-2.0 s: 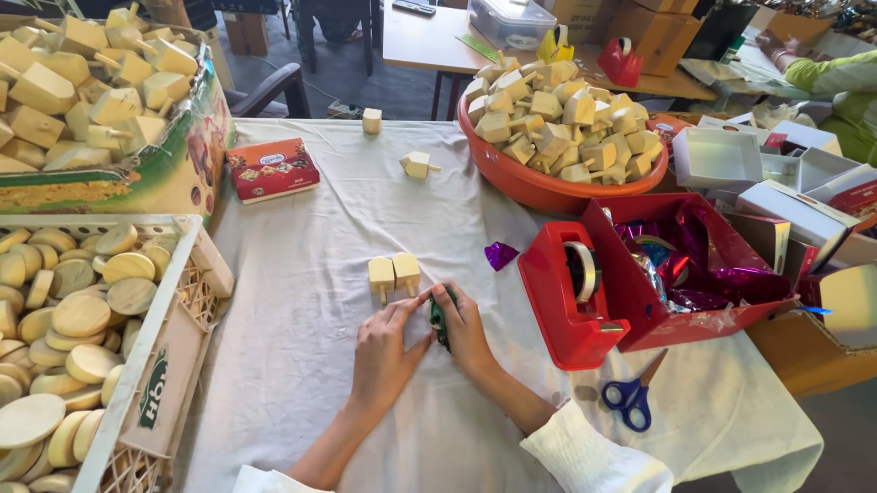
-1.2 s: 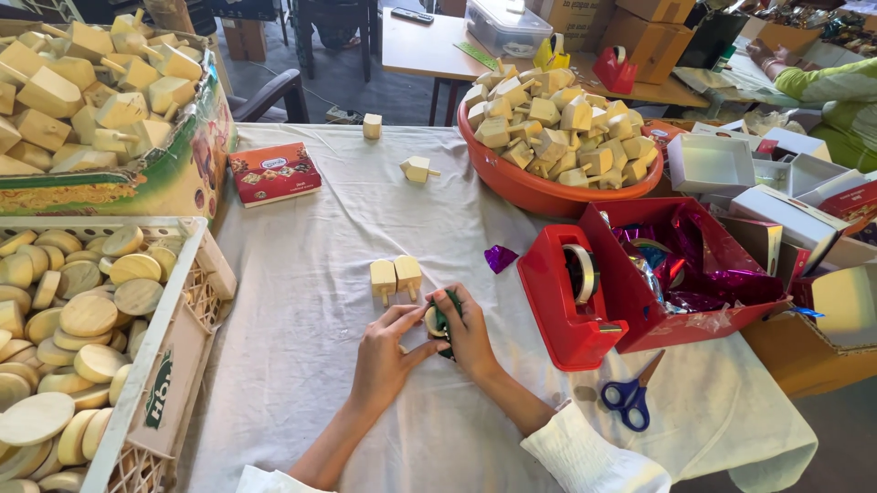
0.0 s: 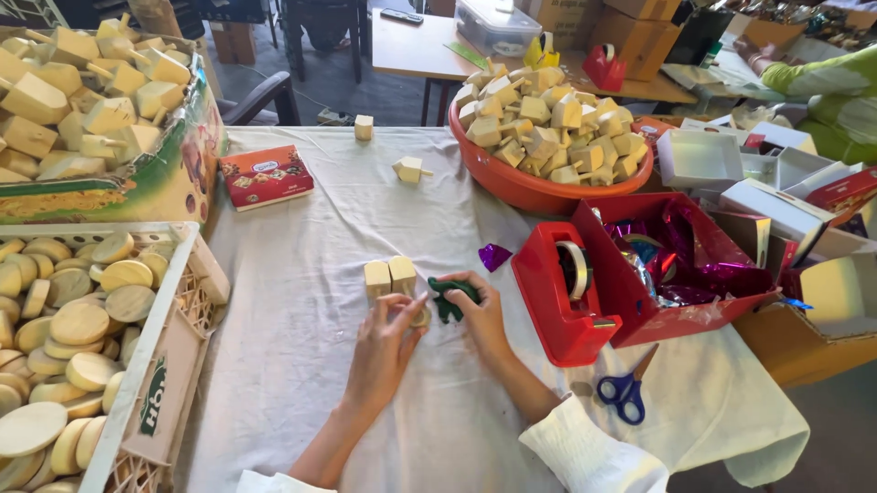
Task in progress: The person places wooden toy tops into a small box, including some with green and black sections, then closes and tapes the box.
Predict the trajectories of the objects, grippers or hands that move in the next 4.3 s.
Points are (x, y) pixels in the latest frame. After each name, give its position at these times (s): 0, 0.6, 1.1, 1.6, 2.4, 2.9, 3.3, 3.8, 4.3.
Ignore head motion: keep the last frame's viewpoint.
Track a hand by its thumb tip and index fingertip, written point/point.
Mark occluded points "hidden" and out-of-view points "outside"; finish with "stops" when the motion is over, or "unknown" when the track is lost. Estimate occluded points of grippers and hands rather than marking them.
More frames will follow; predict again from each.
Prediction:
dark green cloth: (452, 297) (437, 333) (432, 332) (430, 333) (424, 326) (433, 326) (442, 305) (450, 324) (437, 317)
pale wooden disc: (418, 316) hidden hidden hidden hidden hidden (415, 312) (434, 323) (413, 311)
left hand: (424, 331)/(419, 296) (423, 344)/(404, 298) (425, 342)/(405, 304) (425, 342)/(407, 306) (419, 342)/(407, 305) (425, 344)/(404, 304) (426, 334)/(400, 303) (439, 336)/(409, 305) (422, 328)/(403, 297)
right hand: (445, 293)/(439, 283) (426, 348)/(419, 334) (427, 340)/(431, 325) (425, 341)/(421, 325) (423, 335)/(424, 315) (431, 336)/(427, 320) (431, 305)/(425, 288) (436, 300)/(427, 307) (425, 309)/(414, 294)

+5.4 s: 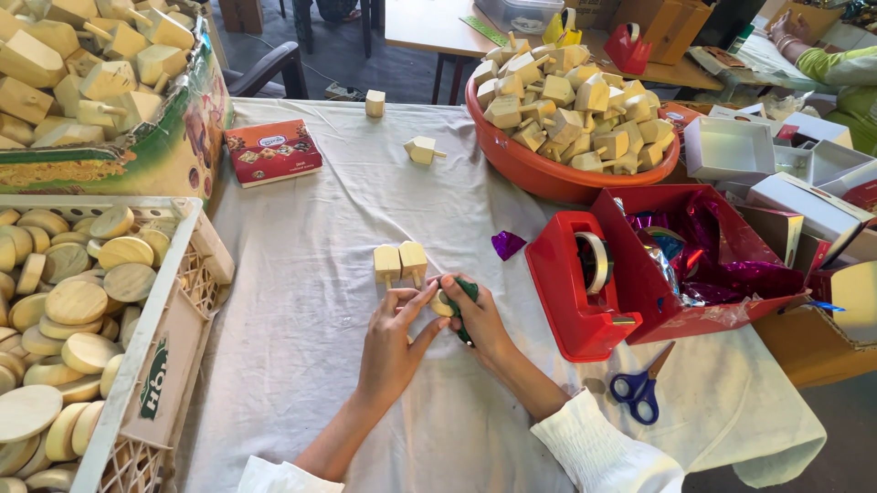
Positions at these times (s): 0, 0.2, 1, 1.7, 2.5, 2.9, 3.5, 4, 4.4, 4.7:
dark green cloth: (463, 304) (464, 307) (436, 312) (444, 298) (448, 315) (481, 281) (507, 258) stops
yellowish hollowed wooden disc: (410, 354) (410, 354) (410, 354) (404, 311) (432, 314) (430, 310) (452, 305) (463, 290) (467, 281) (474, 269)
floral patterned box lid: (810, 207) (810, 207) (810, 207) (810, 207) (810, 207) (810, 207) (810, 207) (805, 158) (802, 167) (813, 135)
left hand: (444, 323)/(434, 282) (442, 320)/(435, 292) (428, 304)/(431, 305) (423, 327)/(404, 283) (444, 326)/(424, 287) (442, 317)/(429, 295) (437, 321)/(431, 314) (439, 329)/(440, 319) (440, 327)/(439, 319) (438, 321)/(435, 312)
right hand: (447, 279)/(432, 285) (454, 275)/(437, 288) (446, 287)/(422, 278) (451, 288)/(451, 269) (453, 279)/(448, 271) (481, 270)/(495, 248) (799, 208)/(835, 188) (768, 205)/(826, 182) (761, 206)/(832, 191) (778, 183)/(842, 167)

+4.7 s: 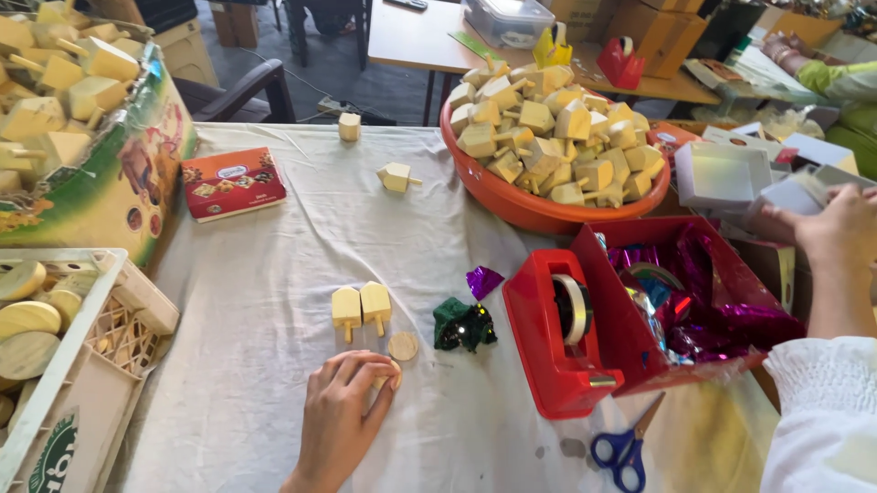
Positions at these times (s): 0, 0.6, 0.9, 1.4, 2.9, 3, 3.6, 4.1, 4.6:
yellowish hollowed wooden disc: (389, 375) (317, 463) outside stops
wooden spinning top: (375, 303) (375, 303) (375, 303) (375, 303) hidden hidden (430, 286) (433, 301) (433, 301)
wooden spinning top: (347, 307) (347, 307) (347, 307) hidden hidden hidden (412, 270) (405, 290) (405, 290)
floral patterned box lid: (792, 203) (733, 205) (389, 335) (289, 317) (343, 348) (361, 367) (364, 398) (359, 407) (329, 329)
white box base: hidden (705, 143) (423, 299) (315, 313) (380, 333) (396, 350) (389, 385) stops
left hand: (394, 385)/(391, 375) (389, 376)/(385, 367) (316, 334)/(334, 308) (261, 322)/(250, 312) (293, 338)/(306, 316) (325, 349)/(330, 322) (331, 346)/(308, 310) (356, 459)/(347, 329) (337, 378)/(290, 300)
right hand: (767, 216)/(834, 200) (680, 174)/(767, 135) (411, 366)/(418, 310) (423, 354)/(424, 316) (378, 328)/(378, 281) (378, 324)/(377, 280) (409, 279)/(418, 245) (418, 276)/(423, 239) (456, 382)/(445, 305)

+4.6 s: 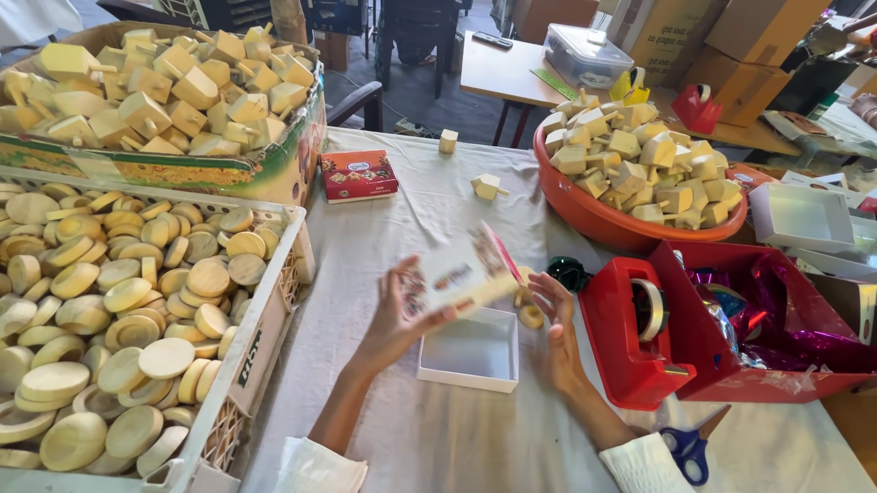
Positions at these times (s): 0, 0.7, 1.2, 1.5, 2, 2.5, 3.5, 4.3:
wooden spinning top: (486, 186) (486, 186) (486, 186) (457, 172) (416, 219) (418, 214) (364, 100) hidden
wooden spinning top: (448, 141) (448, 141) (448, 141) (448, 141) (448, 141) (461, 163) (373, 85) hidden
floral patterned box lid: (455, 277) (367, 276) stops
left hand: (454, 318)/(413, 258) (432, 278)/(391, 241) (438, 204)/(428, 186) (427, 182)/(424, 183) (404, 199)/(414, 202) (407, 196)/(416, 199) (390, 103)/(378, 114) (466, 216)/(444, 180)
right hand: (555, 331)/(541, 276) (523, 226)/(535, 211) (491, 184)/(485, 152) (460, 187)/(463, 165) (431, 168)/(450, 133) (452, 114)/(472, 128) (502, 194)/(512, 168) (527, 276)/(532, 261)

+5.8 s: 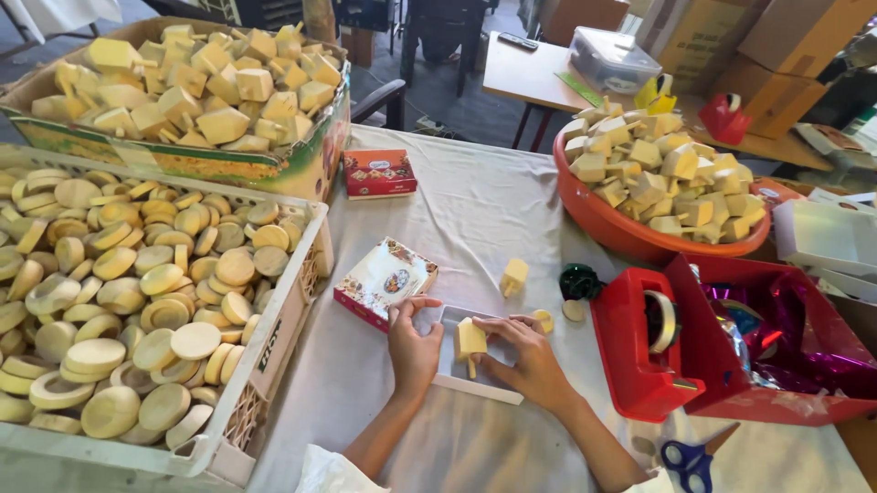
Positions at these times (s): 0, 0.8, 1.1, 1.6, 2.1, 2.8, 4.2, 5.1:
wooden spinning top: (471, 340) (457, 337) (454, 341) (454, 340) (454, 340) (449, 337) (450, 339) (449, 346)
wooden spinning top: (514, 277) (514, 277) (514, 277) (514, 277) (512, 281) (496, 332) (495, 333) (504, 349)
left hand: (438, 323)/(434, 303) (442, 336)/(433, 312) (442, 334)/(425, 307) (442, 319)/(424, 299) (443, 317)/(430, 295) (466, 344)/(461, 307) (461, 329)/(462, 317) (465, 342)/(463, 339)
right hand: (478, 358)/(478, 318) (465, 358)/(467, 329) (462, 358)/(462, 327) (513, 283)/(522, 259) (508, 285)/(507, 265) (494, 355)/(476, 328) (485, 339)/(488, 311) (485, 341)/(507, 324)

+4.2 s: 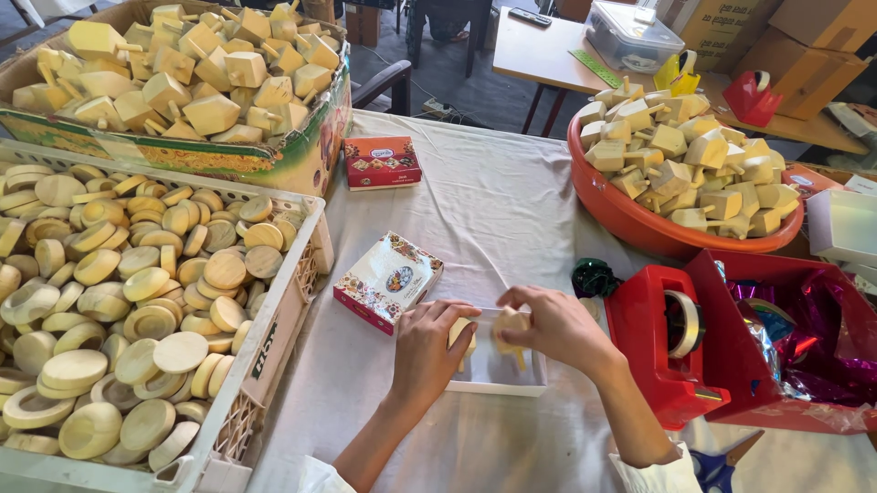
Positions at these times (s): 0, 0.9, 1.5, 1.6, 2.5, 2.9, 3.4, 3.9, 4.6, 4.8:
pale wooden disc: (588, 308) (588, 308) (588, 308) (588, 308) (588, 308) (588, 308) (588, 308) (585, 307) (581, 305) (560, 314)
yellowish hollowed wooden disc: hidden hidden hidden hidden (551, 321) (514, 298) (489, 334) stops
left hand: (474, 326)/(475, 313) (478, 339)/(475, 336) (482, 351)/(476, 329) (482, 347)/(475, 328) (449, 312)/(461, 314) (448, 311)/(460, 309) (451, 309)/(461, 311) (451, 310)/(462, 319) (454, 303)/(461, 311) (455, 304)/(461, 308)
right hand: (500, 338)/(503, 307) (498, 338)/(522, 320) (522, 364)/(512, 321) (522, 364)/(513, 322) (550, 333)/(548, 306) (516, 317)/(511, 283) (498, 348)/(485, 326) (508, 326)/(513, 309) (573, 320)/(575, 297) (583, 314)/(582, 295)

